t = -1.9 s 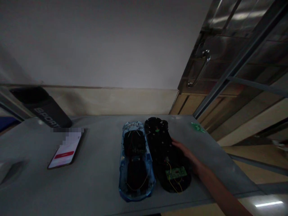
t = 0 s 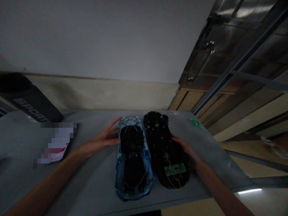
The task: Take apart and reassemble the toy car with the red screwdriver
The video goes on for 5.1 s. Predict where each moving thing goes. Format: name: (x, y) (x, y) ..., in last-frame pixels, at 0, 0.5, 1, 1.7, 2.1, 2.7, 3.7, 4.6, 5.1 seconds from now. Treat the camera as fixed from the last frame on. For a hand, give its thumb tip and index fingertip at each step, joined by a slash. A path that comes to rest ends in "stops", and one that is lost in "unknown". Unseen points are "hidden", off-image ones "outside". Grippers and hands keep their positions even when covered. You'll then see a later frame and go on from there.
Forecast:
black toy car chassis: (165, 149) (165, 149) (165, 149) (165, 149) (165, 149) (165, 149) (165, 149) (170, 151) (174, 152)

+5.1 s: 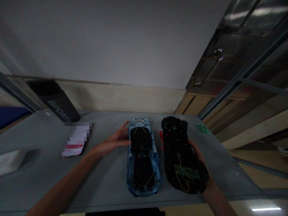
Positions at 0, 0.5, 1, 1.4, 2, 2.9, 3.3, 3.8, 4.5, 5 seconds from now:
black toy car chassis: (181, 154) (182, 150) (145, 154) (142, 155) (143, 153) stops
left hand: (132, 141)/(131, 120) (132, 140)/(135, 125) (132, 140)/(134, 127) (131, 140)/(134, 127) (131, 138)/(133, 126) stops
right hand: (186, 139)/(169, 141) (188, 133)/(171, 139) (132, 138)/(145, 120) (128, 144)/(140, 127) (156, 138)/(156, 139) (156, 143)/(157, 145) (153, 141)/(153, 143) (151, 142)/(153, 140) (176, 146)/(176, 149) (153, 142)/(153, 144)

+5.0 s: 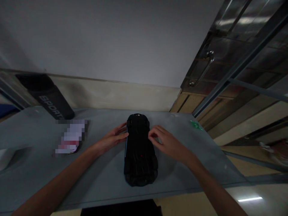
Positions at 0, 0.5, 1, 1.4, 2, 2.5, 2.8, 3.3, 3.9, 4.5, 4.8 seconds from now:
red screwdriver: (158, 134) (158, 134) (158, 134) (159, 133) (158, 122) (157, 124) (158, 124) (157, 124) (159, 127) (158, 125) (157, 125)
right hand: (150, 138)/(150, 140) (127, 139)/(129, 140) (150, 122)/(149, 124) (154, 129)/(153, 129) (156, 125)/(155, 122) (155, 126)/(154, 124) (155, 127)/(153, 126) (155, 127)/(151, 126) (155, 128)/(149, 127) stops

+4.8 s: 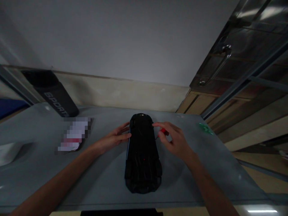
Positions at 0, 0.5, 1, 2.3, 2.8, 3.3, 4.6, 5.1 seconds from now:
red screwdriver: (163, 132) (163, 132) (161, 130) (131, 130) (126, 129) hidden hidden (134, 132)
right hand: (158, 132)/(152, 127) (159, 132)/(152, 125) (155, 131)/(156, 131) (128, 132)/(125, 131) (125, 131)/(125, 131) (127, 130)/(127, 130) (126, 132)/(124, 131) (129, 133)/(126, 131)

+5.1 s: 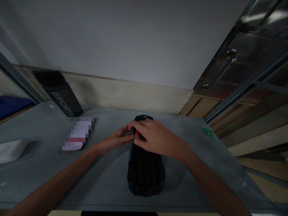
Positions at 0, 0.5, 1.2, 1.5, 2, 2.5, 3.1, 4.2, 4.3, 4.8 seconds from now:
red screwdriver: (138, 133) (136, 133) (167, 131) (161, 140) stops
left hand: (134, 136)/(136, 130) (134, 137)/(135, 133) (134, 136)/(137, 124) (134, 136)/(137, 122) (130, 124)/(131, 120) (130, 130)/(129, 130) stops
right hand: (132, 134)/(129, 132) (132, 134)/(127, 133) (163, 118)/(166, 127) (157, 129)/(156, 132) (157, 129)/(155, 129) stops

